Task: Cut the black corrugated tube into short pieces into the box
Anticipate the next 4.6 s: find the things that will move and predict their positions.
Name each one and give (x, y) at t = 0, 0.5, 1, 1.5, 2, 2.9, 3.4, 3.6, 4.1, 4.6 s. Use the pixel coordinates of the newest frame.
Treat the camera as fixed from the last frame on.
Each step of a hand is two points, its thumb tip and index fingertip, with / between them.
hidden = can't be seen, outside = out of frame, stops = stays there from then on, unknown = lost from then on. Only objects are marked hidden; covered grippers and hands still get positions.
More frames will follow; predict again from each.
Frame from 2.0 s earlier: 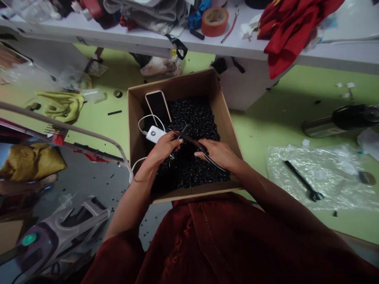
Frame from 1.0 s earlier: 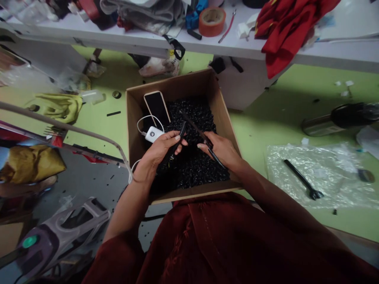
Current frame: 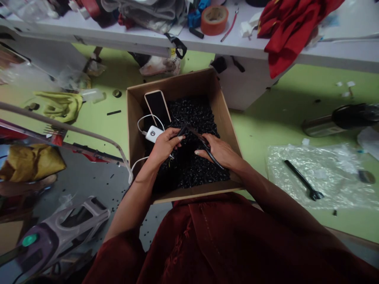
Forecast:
left hand: (184, 138)/(183, 133) (184, 140)/(185, 135) (185, 141)/(185, 137) (184, 141)/(183, 138) (184, 140)/(184, 136) (183, 138)/(183, 134) (184, 138)/(183, 134) (185, 139)/(184, 135) (182, 139)/(182, 135) (182, 138)/(185, 142)
right hand: (196, 152)/(199, 138) (198, 149)/(200, 143) (206, 149)/(204, 146) (207, 149)/(205, 146) (206, 144)/(207, 141) (201, 146)/(202, 137) (199, 151)/(200, 141) (198, 150)/(200, 141) (199, 149)/(202, 144) (200, 147)/(203, 141)

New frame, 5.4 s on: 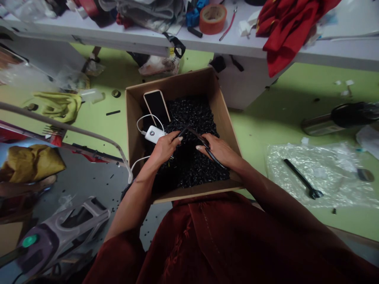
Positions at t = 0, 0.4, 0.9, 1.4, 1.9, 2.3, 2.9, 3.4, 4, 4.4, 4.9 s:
left hand: (181, 138)/(184, 141) (182, 138)/(184, 139) (181, 137)/(183, 137) (181, 137)/(184, 137) (182, 138)/(184, 140) (182, 139)/(183, 142) (179, 138)/(182, 137) (177, 139)/(179, 135) (179, 138)/(178, 132) (178, 137)/(178, 134) (180, 139)/(181, 135)
right hand: (198, 147)/(200, 141) (198, 148)/(199, 140) (197, 147)/(200, 138) (198, 147)/(199, 138) (203, 146)/(202, 141) (206, 147)/(204, 145) (206, 146)/(206, 142) (200, 153)/(199, 150) (204, 143)/(204, 137) (199, 146)/(201, 136) (198, 148)/(200, 139)

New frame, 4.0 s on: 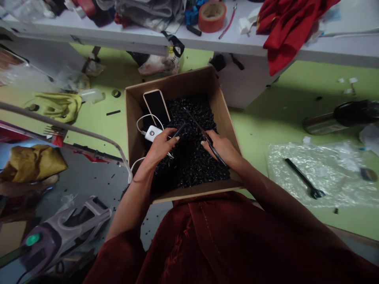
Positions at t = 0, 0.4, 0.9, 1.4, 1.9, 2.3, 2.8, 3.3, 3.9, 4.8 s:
black corrugated tube: (176, 133) (176, 133) (177, 134) (178, 134) (179, 135) (179, 135) (177, 133) (177, 133) (179, 133) (148, 167)
left hand: (178, 138)/(178, 132) (177, 137)/(178, 134) (180, 139)/(181, 135) (181, 140)/(182, 136) (181, 140)/(182, 137) (179, 140)/(180, 136) (179, 135)/(180, 134) (178, 135)/(179, 133) (180, 136)/(180, 132) (186, 144)/(186, 140)
right hand: (204, 142)/(204, 137) (199, 146)/(201, 135) (198, 148)/(200, 139) (200, 147)/(200, 142) (206, 148)/(204, 145) (206, 146)/(205, 145) (205, 145)/(206, 143) (204, 146)/(204, 144) (206, 144)/(207, 142) (202, 141)/(203, 138)

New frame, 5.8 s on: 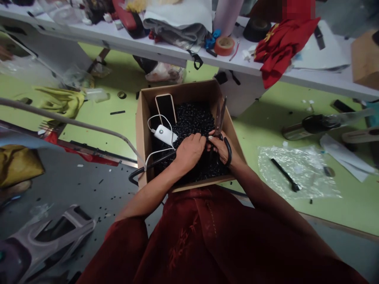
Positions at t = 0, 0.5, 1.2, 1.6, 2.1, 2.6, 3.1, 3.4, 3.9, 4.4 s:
large black-handled scissors: (219, 133) (218, 134) (221, 143) (216, 146) (212, 149) (214, 149) (214, 150) (213, 150) (214, 148) (205, 151)
black corrugated tube: (166, 158) (201, 151) (191, 142) (189, 139) (192, 141) (194, 142) (194, 143) (194, 142) (194, 142) (188, 144)
left hand: (203, 144)/(202, 143) (202, 156)/(203, 162) (193, 145)/(194, 141) (191, 142)/(192, 138) (193, 144)/(195, 139) (195, 145)/(197, 141) (196, 146)/(197, 144) (194, 145)/(196, 143) stops
right hand: (208, 137)/(211, 134) (211, 144)/(210, 137) (212, 148)/(215, 136) (209, 156)/(211, 146) (206, 158)/(207, 149) (210, 156)/(208, 153) (213, 158)/(211, 155) (214, 158)/(211, 156) (214, 156)/(212, 156) (208, 160)/(205, 159)

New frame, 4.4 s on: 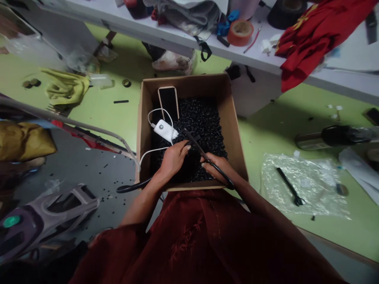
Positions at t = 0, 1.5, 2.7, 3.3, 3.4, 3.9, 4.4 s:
large black-handled scissors: (203, 154) (212, 152) (212, 154) (213, 155) (213, 155) (210, 154) (216, 151)
right hand: (204, 165)/(202, 163) (205, 160)/(207, 148) (203, 160)/(205, 149) (209, 158)/(207, 154) (210, 158)/(207, 155) (211, 160)/(207, 156) (213, 155)/(210, 152)

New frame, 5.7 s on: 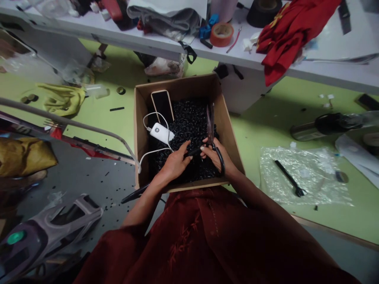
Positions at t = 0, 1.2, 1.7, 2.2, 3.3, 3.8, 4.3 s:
large black-handled scissors: (211, 141) (232, 116) (247, 108) (233, 117) (208, 125) (208, 129) (210, 134)
black corrugated tube: (191, 154) (199, 163) (201, 153) (207, 150) (113, 178) (151, 184) (153, 196)
left hand: (190, 157)/(190, 141) (188, 181)/(197, 183) (203, 154)/(209, 156) (204, 165)/(203, 168) unknown
right hand: (201, 147)/(204, 143) (217, 133)/(220, 120) (228, 124)/(233, 111) (218, 130)/(221, 119) (200, 141)/(201, 127) (203, 143)/(202, 132) (200, 145)/(201, 134)

